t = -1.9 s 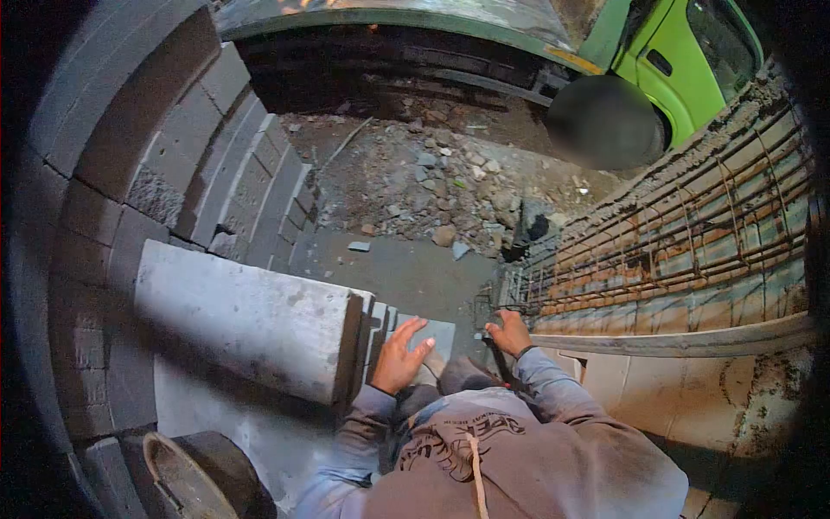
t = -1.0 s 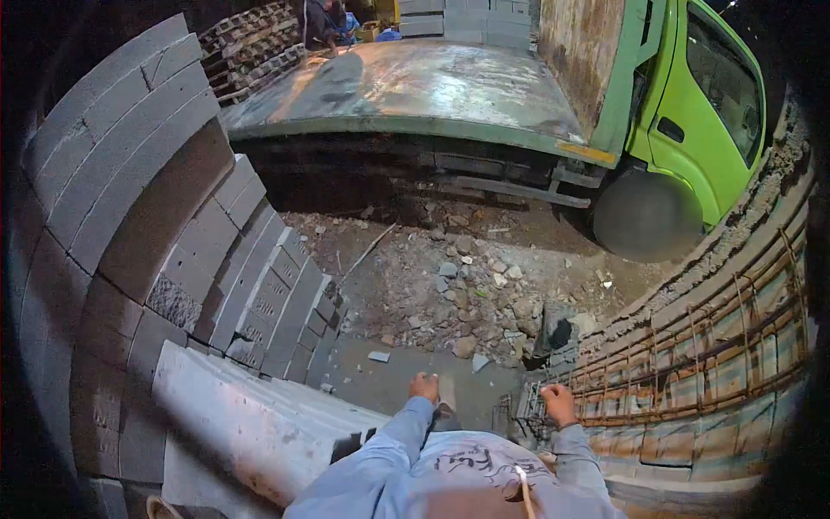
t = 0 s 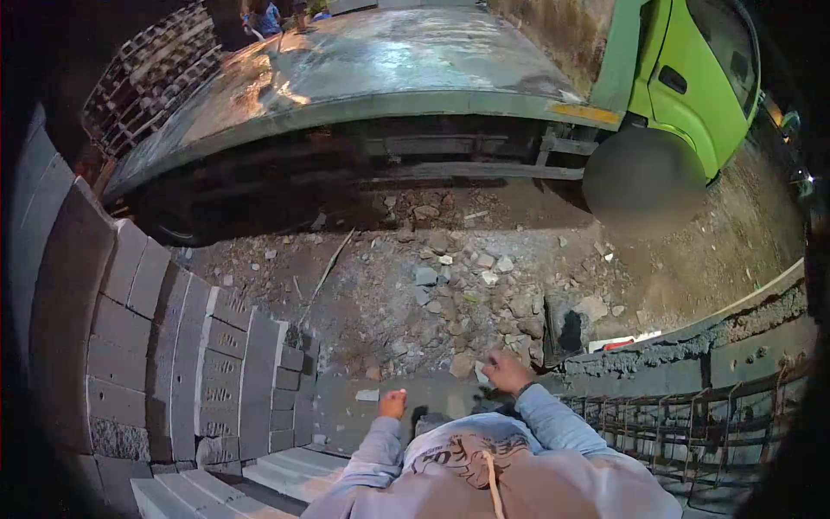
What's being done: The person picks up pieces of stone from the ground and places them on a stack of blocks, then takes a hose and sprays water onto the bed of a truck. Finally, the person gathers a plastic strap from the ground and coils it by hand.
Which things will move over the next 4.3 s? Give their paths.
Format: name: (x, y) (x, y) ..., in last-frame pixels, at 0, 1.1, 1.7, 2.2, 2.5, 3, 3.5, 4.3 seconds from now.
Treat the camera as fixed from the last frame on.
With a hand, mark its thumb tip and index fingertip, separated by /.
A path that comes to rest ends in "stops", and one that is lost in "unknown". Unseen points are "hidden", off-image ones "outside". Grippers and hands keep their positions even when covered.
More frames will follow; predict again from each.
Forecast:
left hand: (402, 390)/(402, 396) (431, 390)/(417, 391) (421, 326)/(411, 341) (477, 285)/(472, 290) (511, 235)/(507, 239) (606, 203)/(600, 204) (665, 197)/(660, 199) (726, 218)/(723, 221)
right hand: (482, 369)/(489, 363) (505, 371)/(509, 367) (506, 341)/(511, 342) (561, 293)/(563, 299) (576, 242)/(580, 250) (640, 217)/(638, 224) (681, 220)/(676, 227) (741, 237)/(739, 241)

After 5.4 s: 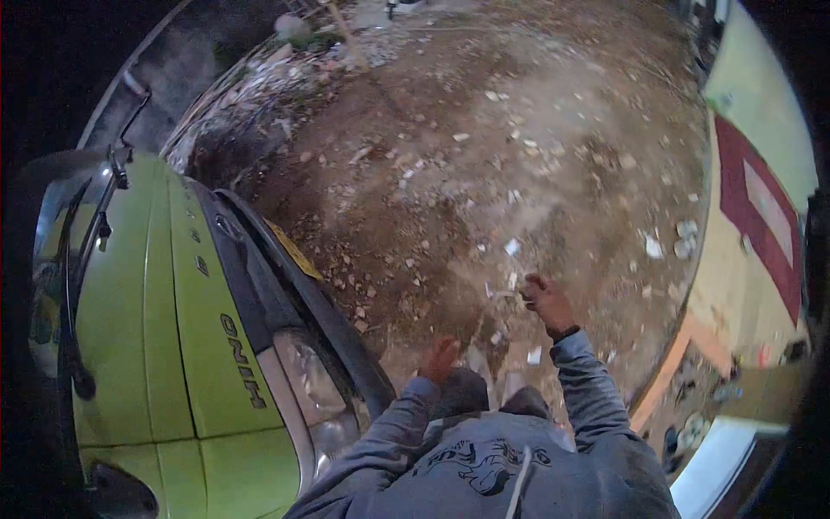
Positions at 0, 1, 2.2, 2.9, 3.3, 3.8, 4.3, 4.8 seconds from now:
left hand: (454, 343)/(453, 340) (311, 188)/(317, 190) (242, 147)/(243, 155) (218, 168)/(222, 171) (186, 175)/(188, 180) (184, 214)/(188, 220) (172, 241)/(177, 243) (142, 263)/(146, 265)
right hand: (527, 288)/(527, 281) (337, 154)/(342, 158) (255, 122)/(261, 126) (228, 149)/(232, 148) (193, 158)/(196, 159) (184, 182)/(185, 183) (159, 224)/(160, 227) (147, 245)/(148, 248)

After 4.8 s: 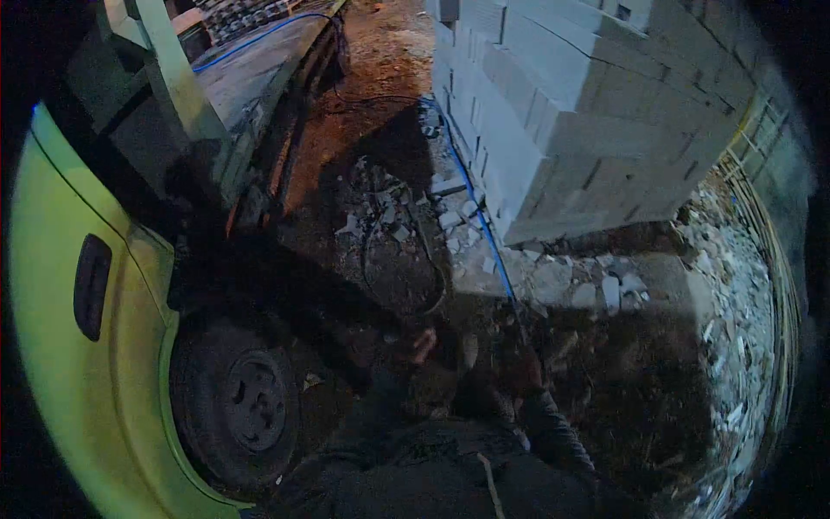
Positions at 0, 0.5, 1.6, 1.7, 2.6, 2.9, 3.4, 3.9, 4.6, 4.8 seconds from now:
left hand: (413, 344)/(414, 345) (405, 206)/(406, 212) (355, 122)/(355, 130) (353, 119)/(352, 128) (357, 68)/(353, 77) (367, 47)/(367, 53) (367, 49)/(368, 51) (375, 29)/(379, 33) (397, 12)/(396, 15) (395, 18)/(394, 20)
right hand: (513, 362)/(512, 347) (492, 188)/(494, 201) (389, 97)/(394, 103) (392, 94)/(395, 99) (395, 49)/(395, 55) (384, 34)/(386, 40) (404, 46)/(402, 46) (382, 13)/(383, 16) (408, 9)/(409, 13) (420, 20)/(422, 22)

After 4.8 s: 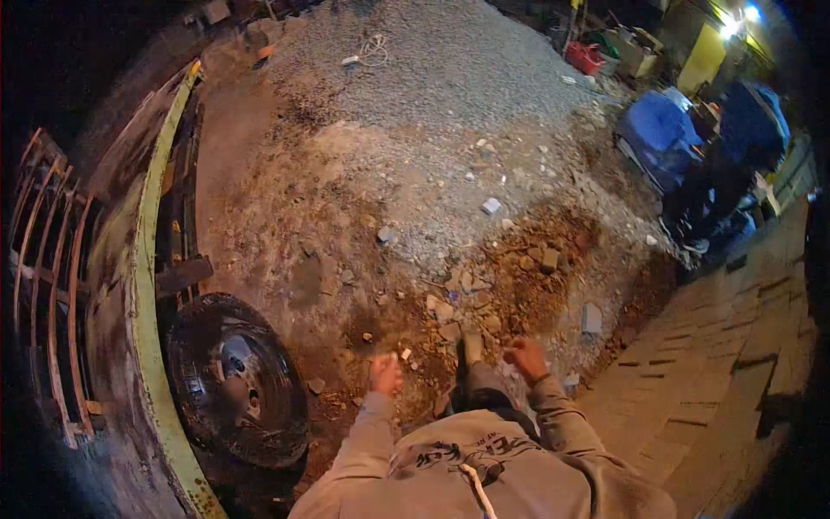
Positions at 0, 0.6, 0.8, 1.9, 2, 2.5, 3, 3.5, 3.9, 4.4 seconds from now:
left hand: (393, 354)/(394, 355) (390, 192)/(376, 196) (369, 189)/(361, 198) (303, 83)/(297, 92) (305, 70)/(299, 79) (264, 65)/(260, 75) (268, 103)/(268, 113) (303, 79)/(309, 83) (279, 90)/(285, 97) (265, 91)/(266, 98)
right hand: (506, 348)/(510, 350) (429, 139)/(429, 143) (411, 142)/(414, 152) (339, 38)/(341, 40) (321, 35)/(322, 37) (310, 52)/(311, 57) (258, 62)/(256, 70) (266, 60)/(266, 68) (252, 67)/(251, 75) (259, 70)/(262, 71)

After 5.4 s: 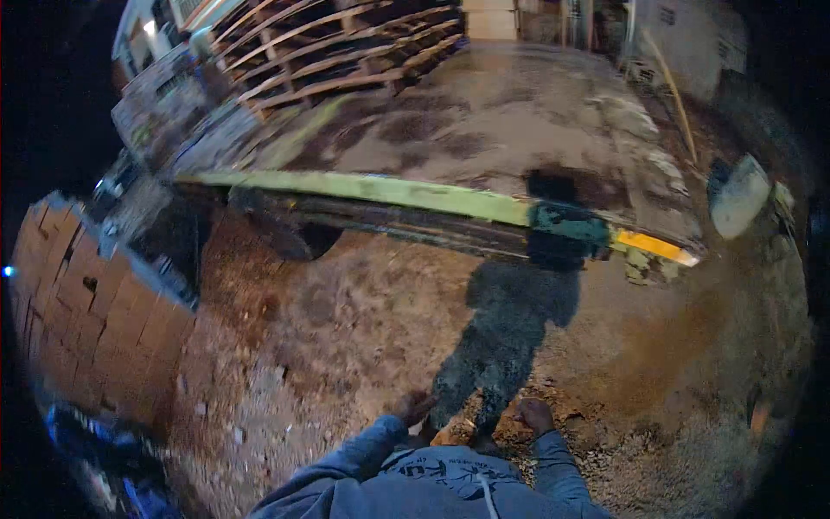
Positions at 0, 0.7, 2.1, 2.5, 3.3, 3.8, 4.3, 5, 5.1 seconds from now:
pale square stone piece: (237, 435) (237, 435) (237, 435) (237, 435) (241, 433) (215, 404) (169, 398) (173, 380) (183, 377)
grey blocky stone piece: (279, 374) (279, 374) (279, 374) (279, 374) (280, 376) (214, 382) (162, 389) (167, 375) (176, 375)
left hand: (437, 400)/(429, 402) (322, 386)/(321, 386) (192, 399)/(195, 404) (194, 407)/(197, 415) (243, 429)/(236, 433) (214, 405)/(215, 409) (167, 398)/(170, 398) (194, 413)/(197, 420) (188, 408)/(190, 415)
right hand: (514, 410)/(518, 406) (421, 374)/(425, 369) (226, 356)/(236, 352) (245, 359)/(253, 357) (283, 373)/(292, 372) (219, 381)/(224, 380) (168, 384)/(171, 390) (170, 376)/(178, 376) (180, 377)/(186, 371)

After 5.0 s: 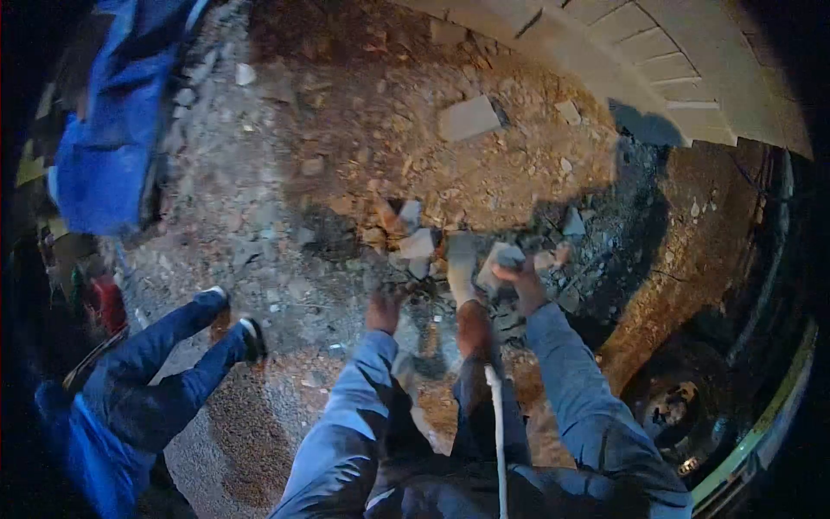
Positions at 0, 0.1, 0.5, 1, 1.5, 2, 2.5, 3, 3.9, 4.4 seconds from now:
pale square stone piece: (490, 274) (502, 252) (519, 209) (567, 226) (562, 226) (558, 224) (550, 219) (542, 208) (526, 187) (524, 197)
grey blocky stone piece: (504, 259) (510, 241) (527, 194) (572, 217) (569, 219) (565, 216) (558, 218) (559, 208) (532, 196) (528, 202)
flat grey stone piece: (416, 244) (416, 244) (416, 244) (429, 247) (424, 242) (437, 252) (442, 241) (477, 228) (502, 170) (506, 205)
small pale stone shard: (410, 213) (410, 213) (410, 213) (424, 220) (417, 222) (431, 234) (434, 224) (476, 202) (498, 153) (503, 180)
left hand: (399, 304)/(380, 289) (405, 272)/(385, 256) (416, 223)/(400, 200) (436, 257)/(424, 221) (429, 239)/(411, 211) (438, 259)/(434, 228) (456, 249)/(435, 227) (494, 226)/(474, 201) (511, 166)/(505, 170) (518, 196)/(509, 194)
right hand: (503, 261)/(504, 249) (502, 246)/(522, 233) (513, 204)/(545, 194) (568, 217)/(583, 211) (567, 218)/(572, 221) (561, 215)/(576, 216) (551, 224)/(579, 217) (549, 212)/(568, 207) (537, 199)/(543, 212) (530, 199)/(529, 200)

